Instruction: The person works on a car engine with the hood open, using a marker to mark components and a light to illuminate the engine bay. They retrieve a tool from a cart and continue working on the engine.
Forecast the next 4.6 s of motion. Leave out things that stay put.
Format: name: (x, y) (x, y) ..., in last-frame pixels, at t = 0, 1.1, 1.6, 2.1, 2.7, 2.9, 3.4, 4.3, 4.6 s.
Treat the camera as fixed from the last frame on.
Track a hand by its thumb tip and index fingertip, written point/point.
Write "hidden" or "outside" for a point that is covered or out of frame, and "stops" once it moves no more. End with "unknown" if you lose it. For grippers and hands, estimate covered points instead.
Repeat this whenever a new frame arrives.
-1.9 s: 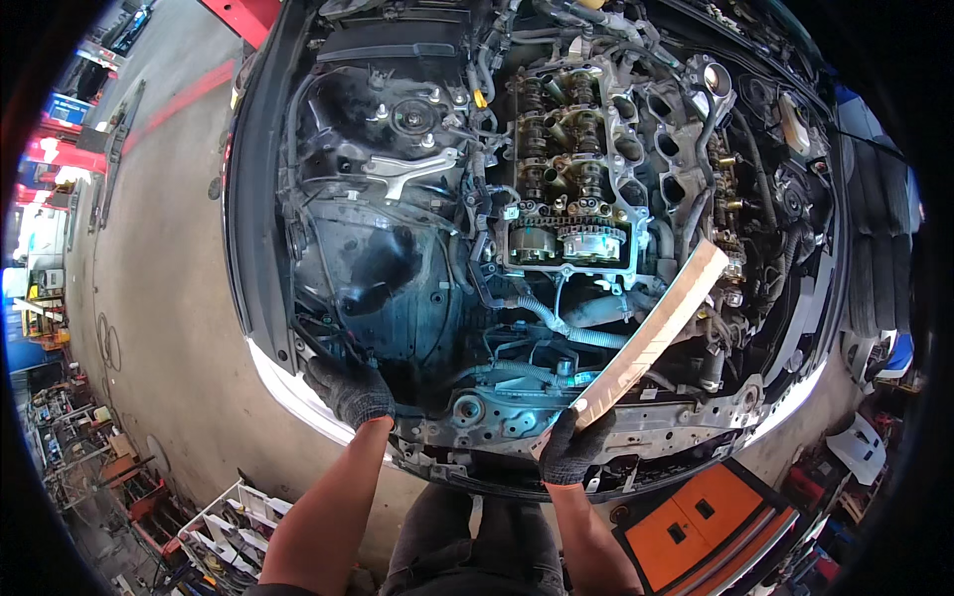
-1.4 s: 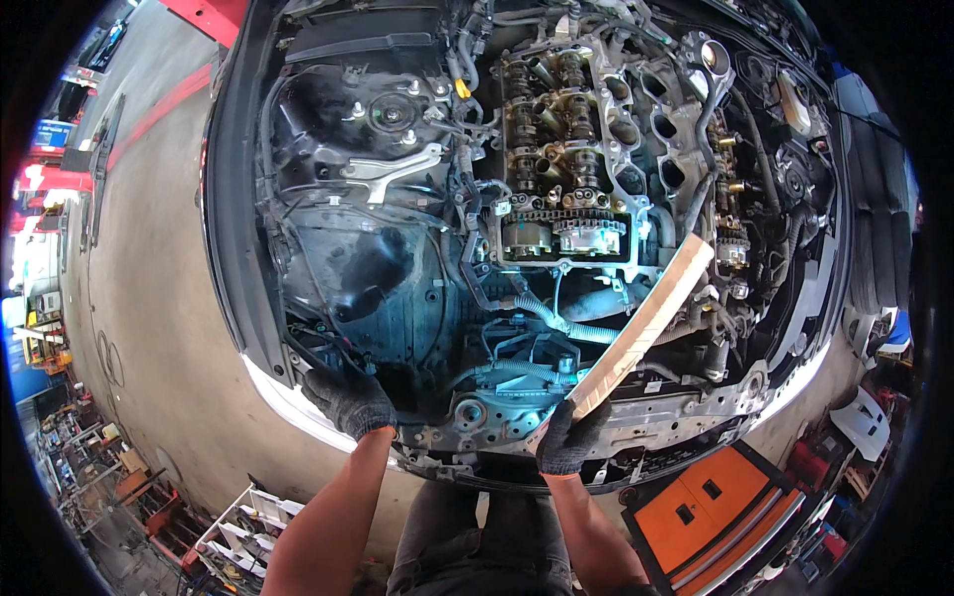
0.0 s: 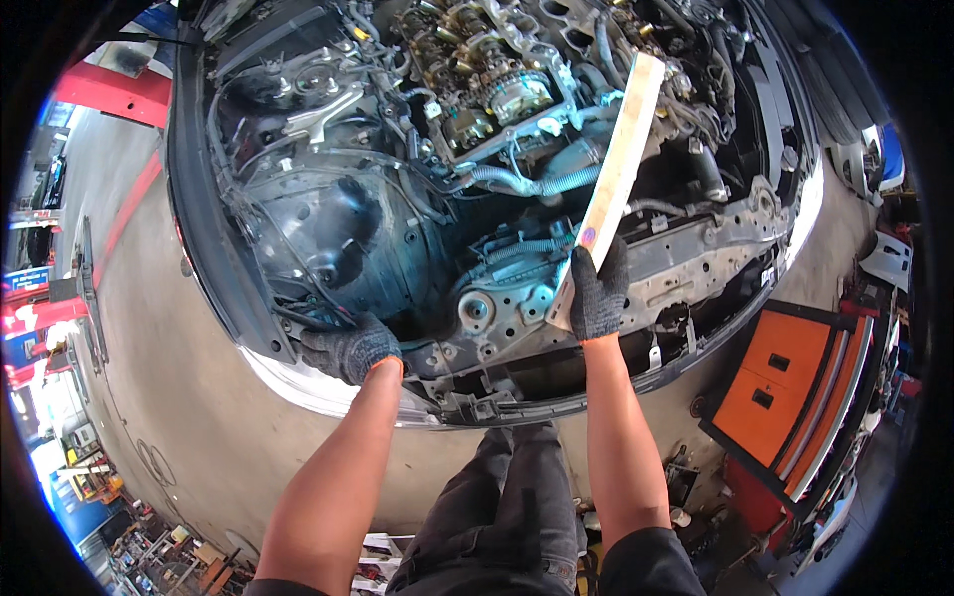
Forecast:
long tan LED work light bar: (616, 182) (615, 176) (626, 187) (633, 279) (726, 338) (656, 346) (474, 266) (463, 229) (482, 225)
left hand: (356, 312)/(295, 334) (335, 303)/(282, 321) (337, 304)/(286, 318) (363, 277)/(319, 276) (370, 284)/(326, 283) (373, 287)/(331, 285) (365, 317)/(365, 294) (380, 277)/(381, 256) (376, 272)/(374, 251)
right hand: (574, 250)/(594, 233) (559, 249)/(591, 227) (564, 252)/(597, 234) (555, 322)/(584, 318) (654, 372)/(680, 368) (574, 393)/(607, 378) (387, 314)/(419, 307) (440, 236)/(426, 229) (454, 240)/(436, 231)

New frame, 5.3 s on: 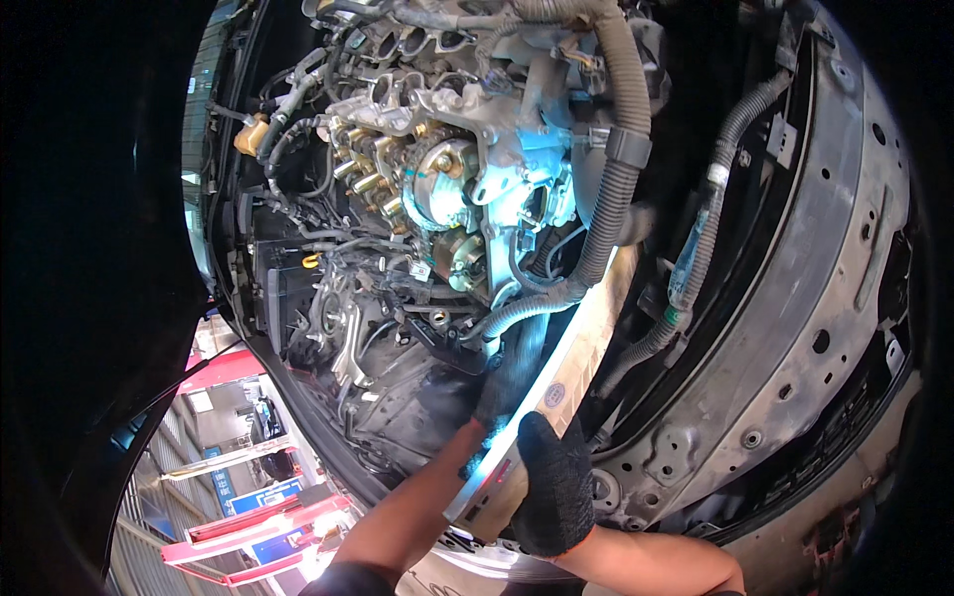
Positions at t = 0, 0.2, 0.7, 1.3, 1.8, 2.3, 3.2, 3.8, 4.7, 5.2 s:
long tan LED work light bar: (571, 372) (572, 369) (580, 367) (580, 374) (564, 438) (572, 423) (605, 323) (612, 314) (621, 325) (610, 323)
gray corrugated wiring harness: (577, 288) (580, 283) (556, 292) (579, 282) (592, 275) (602, 256) stops
left hand: (530, 396)/(523, 369) (506, 400)/(494, 360) (437, 415)/(450, 376) (533, 391)/(532, 352) (564, 307)/(572, 262) (579, 271)/(583, 251) (566, 243)/(546, 203) (561, 225)/(537, 195) (568, 252)/(558, 227) (565, 259)/(561, 237)
right hand: (525, 424)/(512, 411) (521, 426)/(521, 403) (552, 418)/(522, 397) (551, 429)/(542, 405) (470, 559)/(524, 499) (432, 585)/(514, 532) (515, 433)/(576, 367) (519, 456)/(568, 392) (515, 513)/(566, 429) (524, 494)/(555, 424)

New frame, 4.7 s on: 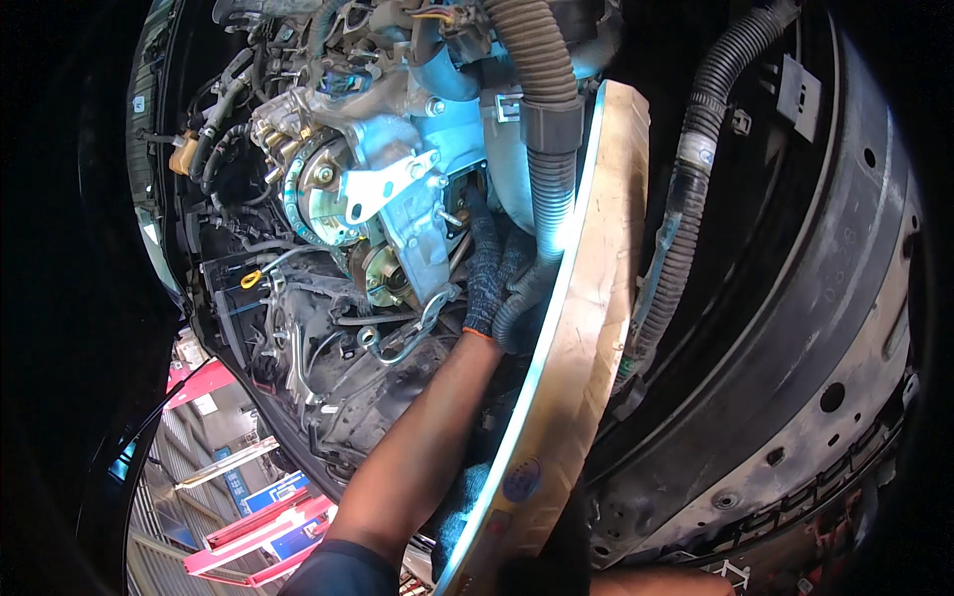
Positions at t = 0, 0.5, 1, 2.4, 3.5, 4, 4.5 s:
long tan LED work light bar: (578, 335) (564, 334) (376, 417) (406, 330) (411, 313) (410, 309) (408, 294)
left hand: (525, 238)/(514, 209) (522, 247)/(518, 220) (485, 283)/(494, 251) (518, 305)/(516, 272) (521, 269)/(506, 227) (521, 276)/(509, 230) (537, 251)/(549, 226)
right hand: (457, 549)/(513, 460) (458, 537)/(499, 455) outside/(410, 535) (302, 418)/(330, 363) (310, 367)/(351, 312) (316, 343)/(374, 292) (306, 342)/(358, 288)

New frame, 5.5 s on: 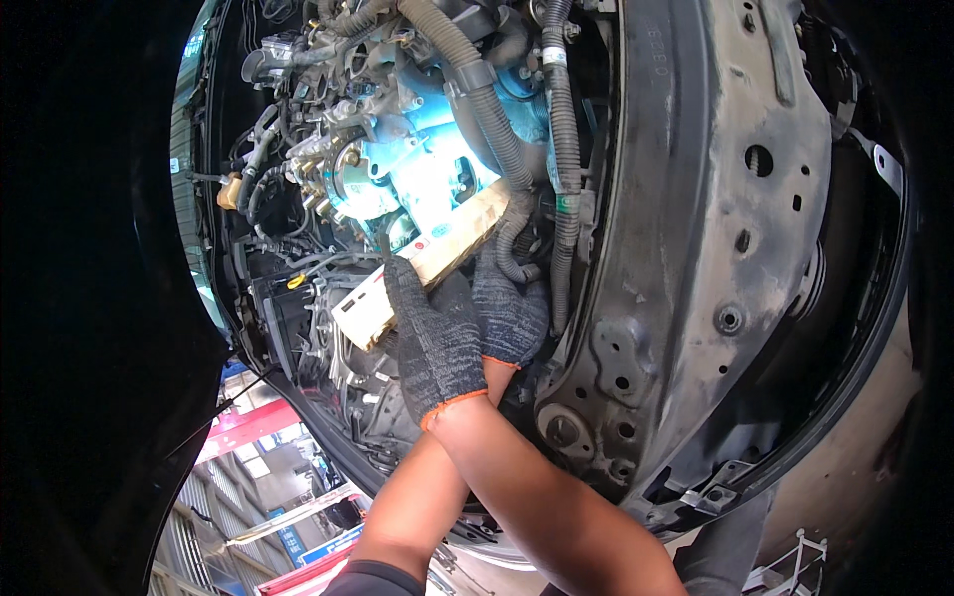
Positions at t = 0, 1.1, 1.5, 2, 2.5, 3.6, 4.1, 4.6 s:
long tan LED work light bar: (450, 241) (474, 219) (458, 224) (452, 236) (467, 241) (470, 234) (457, 244) (457, 244)
left hand: (548, 259)/(530, 207) (431, 270)/(449, 226) (401, 300)/(446, 262) (441, 318)/(459, 299) (451, 313)/(468, 299) (431, 455)/(420, 434) outside/(554, 595) (639, 546)/(623, 557)
right hand: (379, 269)/(411, 252) (407, 263)/(445, 242) (421, 276)/(475, 248) (445, 297)/(468, 267) (457, 300)/(487, 282) (459, 311)/(488, 296) (504, 511)/(508, 499) unknown

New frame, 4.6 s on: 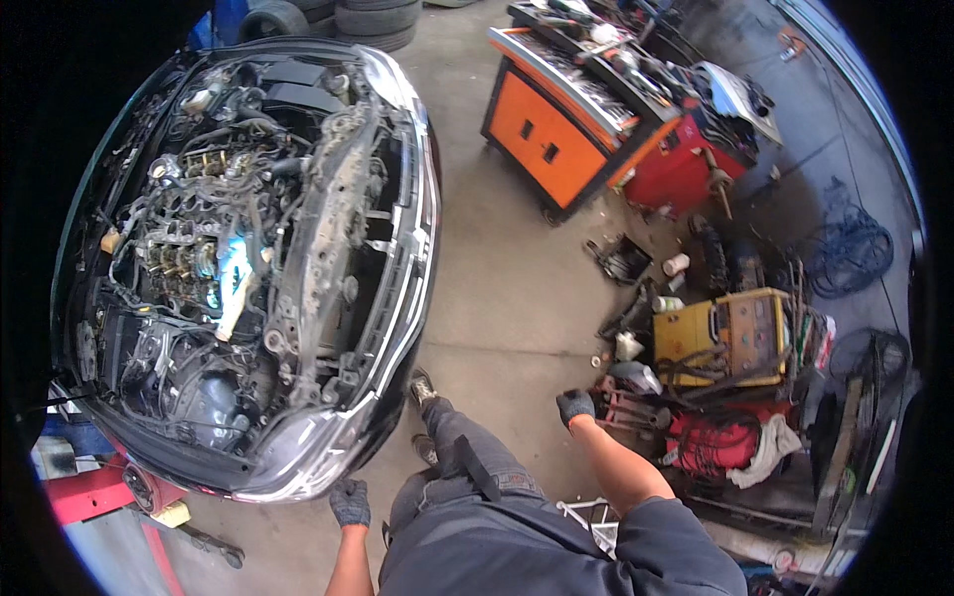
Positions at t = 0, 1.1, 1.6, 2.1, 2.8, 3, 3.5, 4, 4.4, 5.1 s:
left hand: (362, 485)/(354, 492) (401, 470)/(404, 469) (447, 381)/(440, 381) (498, 208)/(491, 212) (564, 123)/(552, 130) (566, 124)/(554, 130) (570, 122)/(559, 128) (574, 120)/(562, 128) (573, 122)/(559, 132) (558, 126)/(545, 133)
right hand: (555, 396)/(560, 399) (574, 487)/(571, 488) (572, 448)/(571, 456) (620, 278)/(614, 286) (666, 115)/(665, 112) (661, 120)/(661, 117) (659, 119)/(659, 118) (659, 118)/(660, 116) (668, 110)/(668, 108) (668, 89)/(674, 89)

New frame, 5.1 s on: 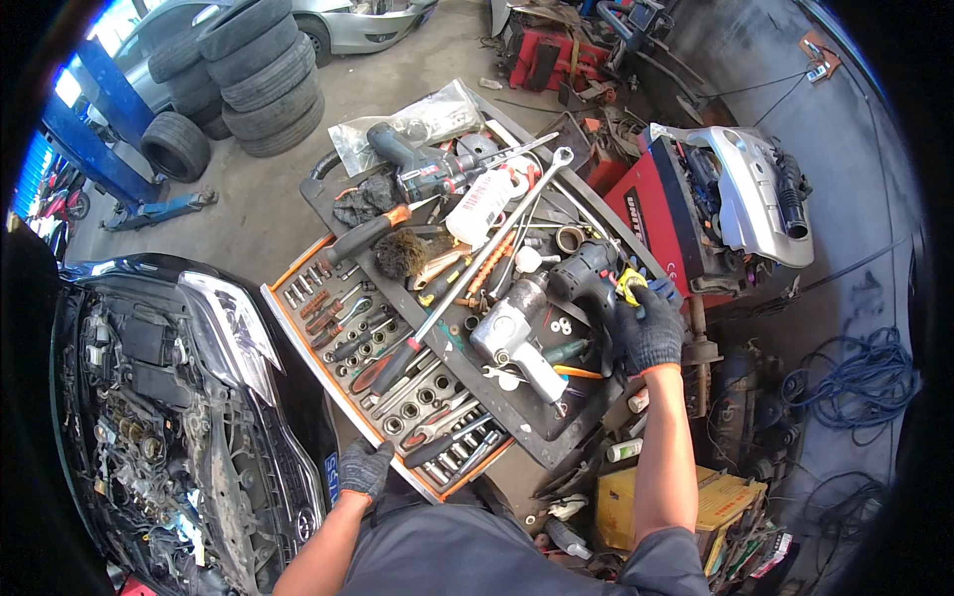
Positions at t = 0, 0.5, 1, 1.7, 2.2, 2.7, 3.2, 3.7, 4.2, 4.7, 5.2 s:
green-handled pliers: hidden hidden hidden hidden hidden (332, 355) (332, 355) (313, 346) (225, 375) (252, 317) (265, 159)
tool cart drawer of sockets and ratchets: (383, 372) (382, 381) (383, 367) (406, 344) (406, 344) hidden hidden hidden hidden hidden hidden
tool cart drawer of pliers: hidden hidden hidden hidden (419, 347) (405, 363) (386, 374) (386, 374) (400, 360) (434, 342) hidden
left hand: (391, 446)/(381, 445) (397, 452)/(376, 454) (467, 448)/(450, 415) (380, 408)/(376, 399) (349, 382)/(346, 373) (347, 383)/(339, 355) (348, 404)/(338, 380) (359, 369)/(360, 357) (284, 424)/(290, 399) (291, 370)/(293, 351) (273, 223)/(285, 214)
right hand: (619, 308)/(636, 288) (590, 312)/(600, 287) (533, 460)/(535, 452) (498, 436)/(510, 428) (492, 402)/(491, 401) (419, 454)/(410, 456) (380, 429)/(394, 419) (354, 455)/(365, 453) (375, 430)/(387, 429) (468, 429)/(474, 426) (386, 465)/(390, 470)

